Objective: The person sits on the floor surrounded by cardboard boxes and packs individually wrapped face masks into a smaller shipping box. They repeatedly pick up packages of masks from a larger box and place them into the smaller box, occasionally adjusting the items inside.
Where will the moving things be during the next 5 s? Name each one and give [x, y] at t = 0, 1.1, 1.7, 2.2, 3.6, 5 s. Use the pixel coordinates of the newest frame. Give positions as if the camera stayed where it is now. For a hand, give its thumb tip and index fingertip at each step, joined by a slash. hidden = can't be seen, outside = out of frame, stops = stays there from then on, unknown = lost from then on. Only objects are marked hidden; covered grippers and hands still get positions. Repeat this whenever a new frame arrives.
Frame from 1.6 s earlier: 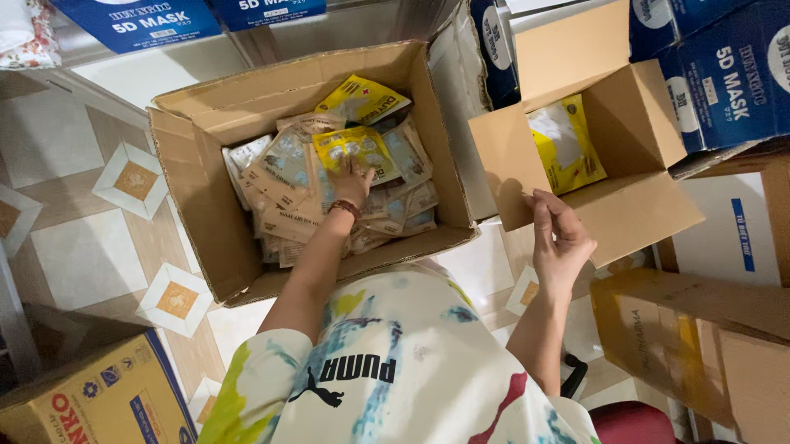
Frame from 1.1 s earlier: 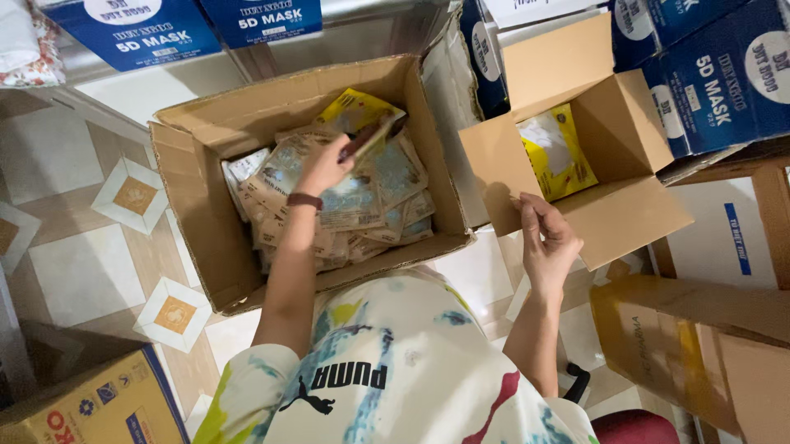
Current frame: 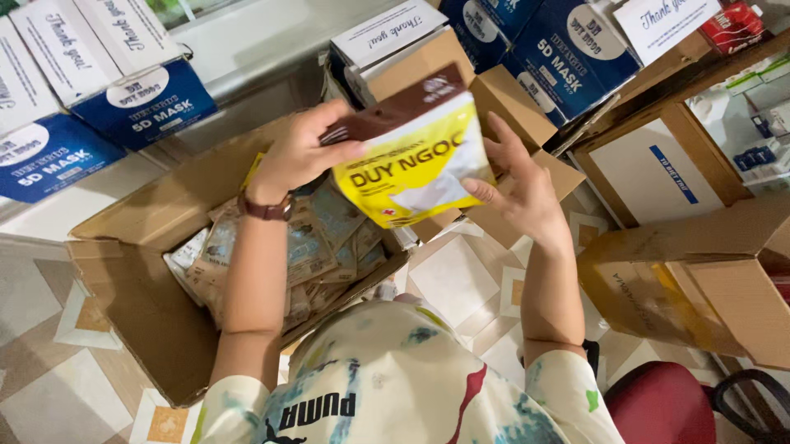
yellow Duy Ngoc mask pack: [410, 154] [444, 117] [448, 146] [441, 153] [455, 156] [455, 156]
yellow Duy Ngoc mask pack: [255, 170] [255, 170] [255, 170] [255, 170] [300, 173] [377, 138]
left hand: [361, 149]/[362, 130] [420, 94]/[434, 64] [420, 125]/[429, 109] [430, 176]/[439, 170] [280, 174]/[272, 166] [315, 159]/[317, 149]
right hand: [470, 186]/[494, 129] [531, 189]/[544, 168] [523, 198]/[533, 175] [509, 200]/[517, 180] [424, 225]/[420, 213] [416, 220]/[414, 187]

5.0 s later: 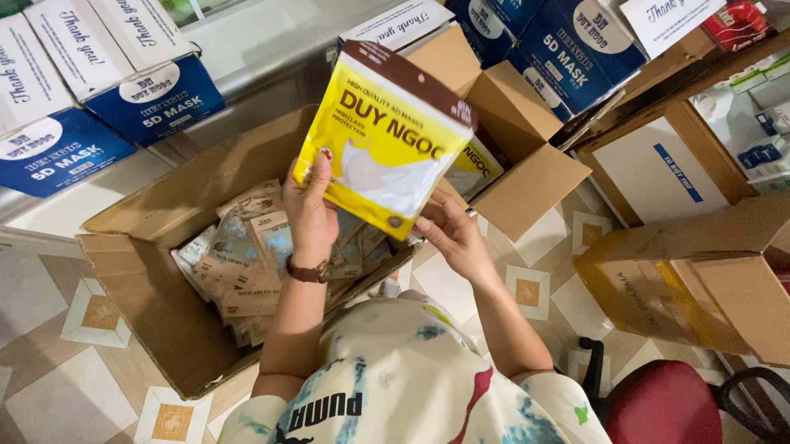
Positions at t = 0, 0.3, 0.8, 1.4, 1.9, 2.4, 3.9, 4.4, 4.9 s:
yellow Duy Ngoc mask pack: [383, 139] [432, 116] [542, 82] [466, 140] [463, 150] [453, 157] [481, 142] stops
beige mask pack with blue heart: [276, 241] [276, 241] [276, 241] [276, 241] [276, 241] [276, 241] [305, 234] [308, 227] [293, 199]
left hand: [319, 160]/[322, 150] [392, 177]/[389, 159] [485, 255]/[487, 213] [477, 259]/[480, 220] [476, 260]/[480, 224] [474, 263]/[479, 228] [285, 238]/[257, 236] [293, 226]/[284, 224] [283, 201]/[277, 190]
right hand: [421, 223]/[420, 189] [453, 217]/[454, 186] [598, 92]/[601, 69] [495, 102]/[496, 110] [481, 111]/[487, 114] [483, 121]/[490, 99] [368, 237]/[360, 227] [365, 248]/[356, 238] [353, 253]/[346, 242]

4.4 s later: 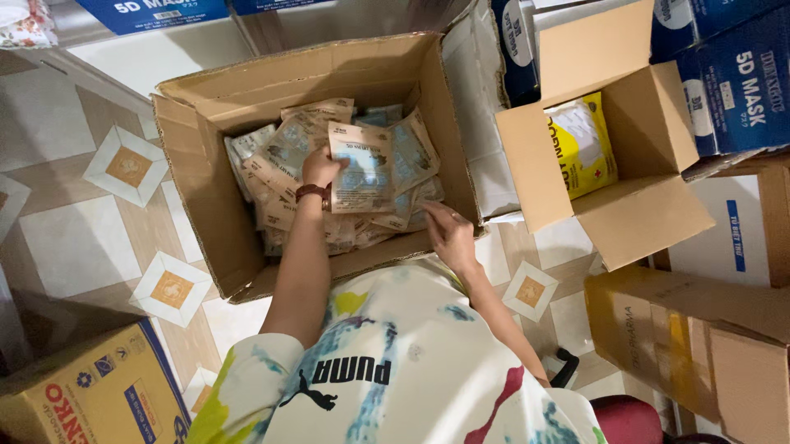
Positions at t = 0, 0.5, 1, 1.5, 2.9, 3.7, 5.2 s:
beige mask pack with blue heart: [360, 168] [370, 138] [481, 148] [565, 162] [578, 149] [593, 143] [593, 143]
left hand: [348, 162]/[338, 156] [362, 137]/[358, 123] [479, 212]/[482, 205] [540, 134]/[555, 80] [563, 120]/[575, 100] [548, 184]/[544, 170] [343, 151]/[337, 134]
right hand: [429, 217]/[424, 204] [415, 217]/[413, 204] [471, 222]/[466, 197] [549, 214]/[530, 211] [513, 238]/[503, 222] [504, 236]/[500, 221] [441, 209]/[440, 200]

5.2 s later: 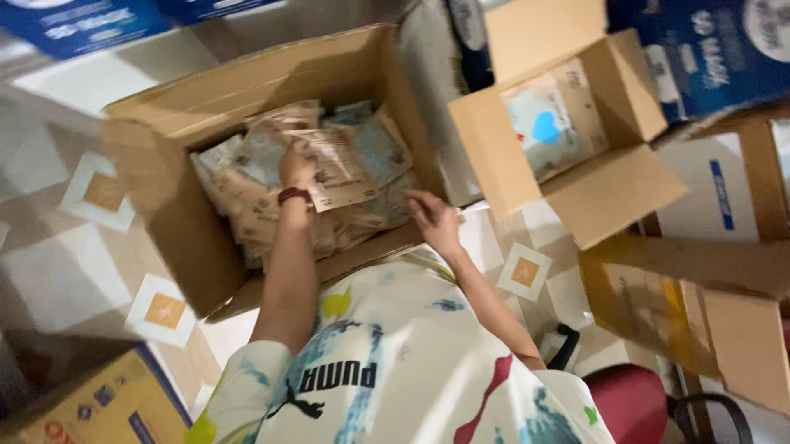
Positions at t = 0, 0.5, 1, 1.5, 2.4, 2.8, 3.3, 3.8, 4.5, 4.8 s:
beige pack of tan masks: [333, 168] [348, 132] [368, 165] [377, 142] [334, 173] [358, 189] [358, 186] [354, 192] [346, 194] [346, 194]
beige mask pack with blue heart: [259, 154] [259, 154] [259, 154] [259, 154] [269, 158] [273, 160] [272, 160] [288, 150] [387, 45] [515, 73]
left hand: [312, 155]/[304, 138] [318, 130]/[314, 111] [340, 141]/[351, 131] [307, 127]/[351, 132] [267, 182]/[223, 180] [252, 166]/[222, 160] [305, 194]/[274, 161] [276, 154]/[281, 150] [308, 70]/[294, 72] [434, 56]/[425, 59]
right hand: [411, 203]/[409, 194] [418, 200]/[413, 189] [417, 191]/[455, 145] [419, 183]/[427, 174] [350, 166]/[351, 163] [381, 192]/[386, 177] [374, 188]/[380, 179] [360, 191]/[362, 177] [592, 169]/[623, 148] [588, 201]/[605, 181]

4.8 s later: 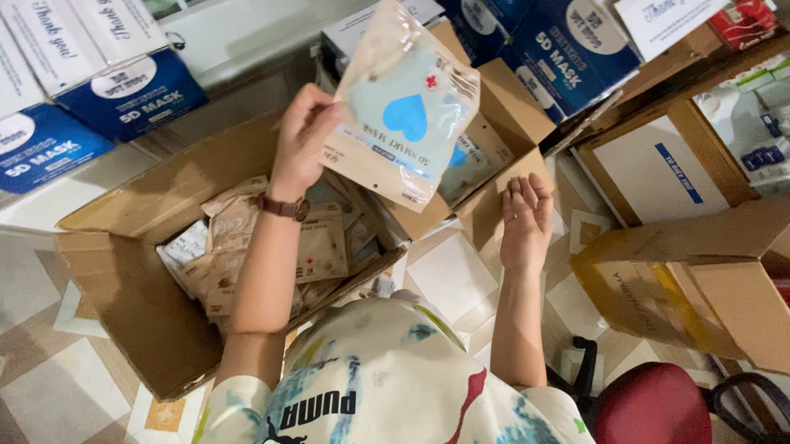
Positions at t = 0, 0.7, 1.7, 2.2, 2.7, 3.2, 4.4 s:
beige mask pack with blue heart: [401, 109] [449, 137] [456, 151] [464, 145] stops
beige mask pack with blue heart: [322, 191] [322, 191] [322, 191] [322, 191] [337, 196] [345, 198] [297, 169]
left hand: [340, 109]/[334, 113] [421, 102]/[421, 98] [429, 151]/[439, 133] [294, 167]/[297, 159] [368, 217]/[363, 208] [361, 221]/[357, 214] [257, 201]/[265, 190]
right hand: [521, 197]/[532, 176] [499, 206]/[502, 188] [480, 209]/[484, 191] [444, 211]/[440, 204] [384, 270]/[371, 259] [380, 264]/[369, 254] [359, 234]/[376, 184]

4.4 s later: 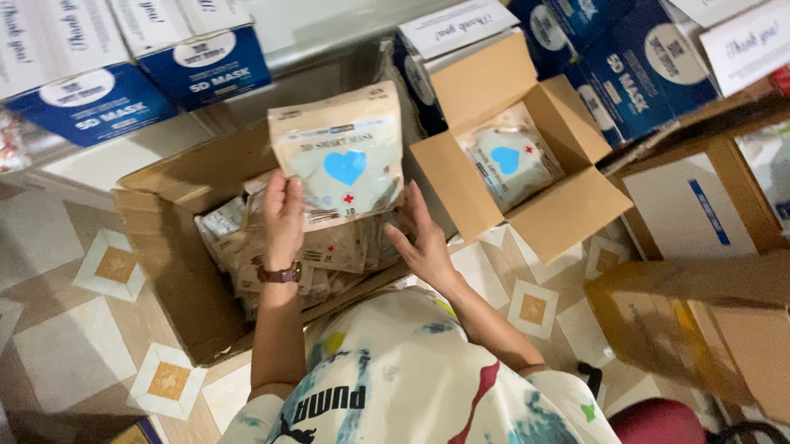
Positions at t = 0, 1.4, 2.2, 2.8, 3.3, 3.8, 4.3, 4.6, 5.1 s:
beige pack of tan masks: [336, 244] [336, 244] [336, 244] [336, 244] [339, 226] [338, 227] [335, 221] stops
beige mask pack with blue heart: [338, 157] [506, 157] [505, 154] [507, 147] stops
left hand: [295, 182]/[303, 173] [459, 204]/[468, 184] [440, 189]/[448, 173] [344, 224]/[338, 208] [337, 234]/[324, 208] [347, 246]/[353, 222] [367, 237]/[368, 214] [381, 253]/[382, 236] [370, 239]/[377, 229]
right hand: [388, 229]/[413, 182] [519, 182]/[535, 154] [490, 196]/[500, 174] [472, 190]/[479, 175] [476, 188]/[477, 175] [470, 188]/[472, 174] [466, 187]/[469, 172] [465, 190]/[469, 175] [463, 196]/[468, 181]

